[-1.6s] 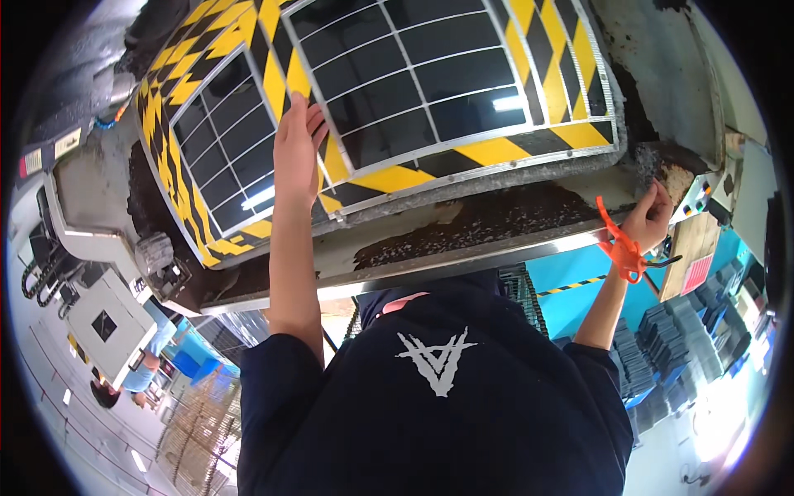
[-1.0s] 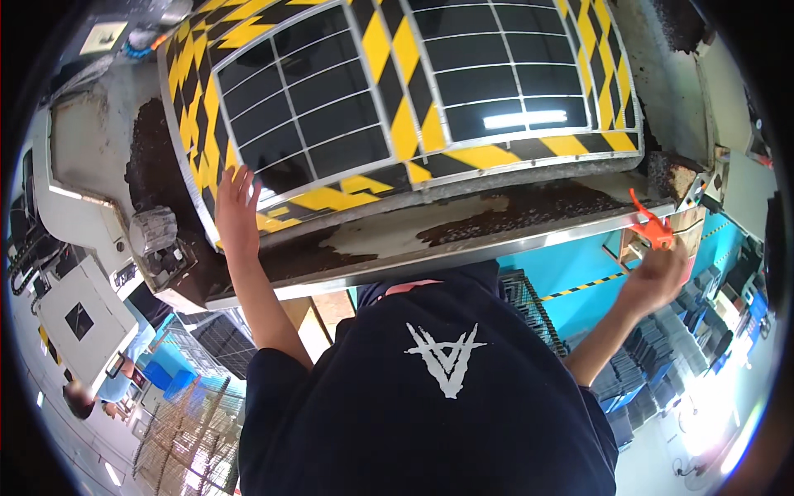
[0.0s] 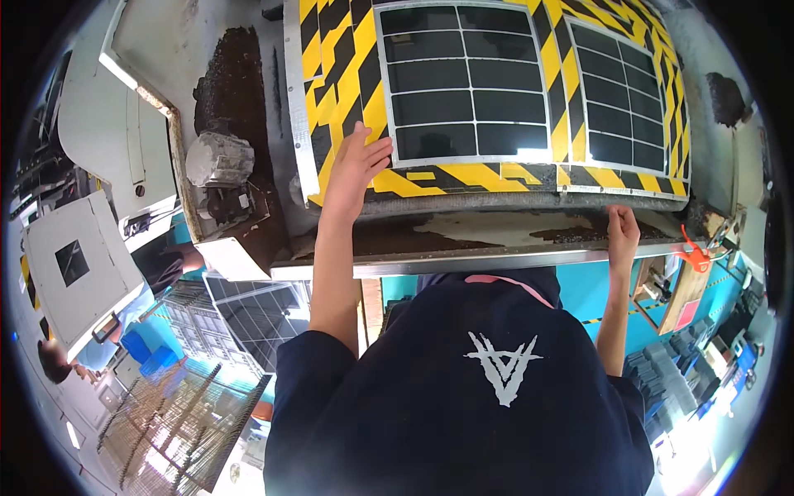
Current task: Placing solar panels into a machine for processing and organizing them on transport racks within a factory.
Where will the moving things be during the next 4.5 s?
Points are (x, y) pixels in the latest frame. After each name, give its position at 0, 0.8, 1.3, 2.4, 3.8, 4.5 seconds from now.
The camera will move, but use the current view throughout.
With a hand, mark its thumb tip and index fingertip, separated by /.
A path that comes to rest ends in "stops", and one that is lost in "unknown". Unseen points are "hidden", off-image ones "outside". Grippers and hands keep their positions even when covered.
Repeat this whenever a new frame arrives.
left hand: (358, 124)/(373, 132) (375, 69)/(379, 75) (468, 70)/(454, 63) (527, 57)/(502, 67) (672, 401)/(661, 409) (630, 429)/(621, 426)
right hand: (613, 207)/(608, 209) (622, 218)/(630, 210) (609, 212)/(628, 205) (685, 288)/(693, 286) (664, 362)/(661, 373) (634, 449)/(632, 449)

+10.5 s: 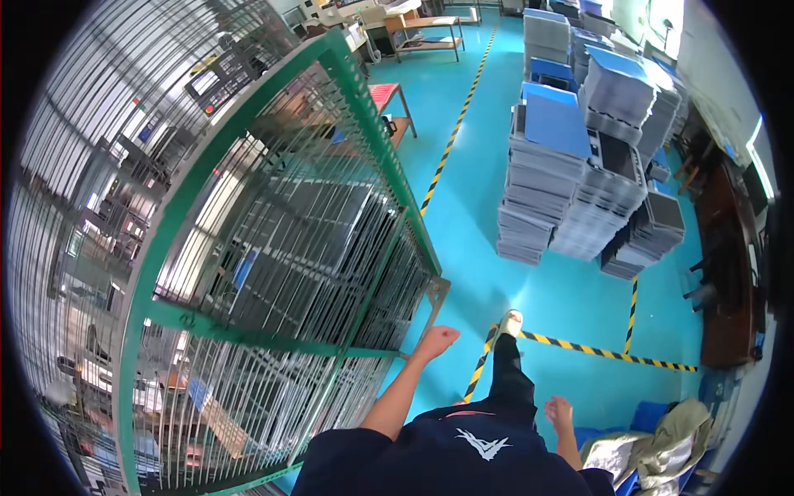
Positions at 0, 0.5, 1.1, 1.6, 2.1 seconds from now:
left hand: (456, 337)/(452, 339) (424, 375)/(427, 381) (454, 180)/(458, 188) (440, 157)/(443, 166) (413, 146)/(412, 154)
right hand: (555, 398)/(552, 396) (557, 265)/(562, 253) (489, 127)/(484, 119) (495, 136)/(496, 135) (495, 136)/(500, 138)

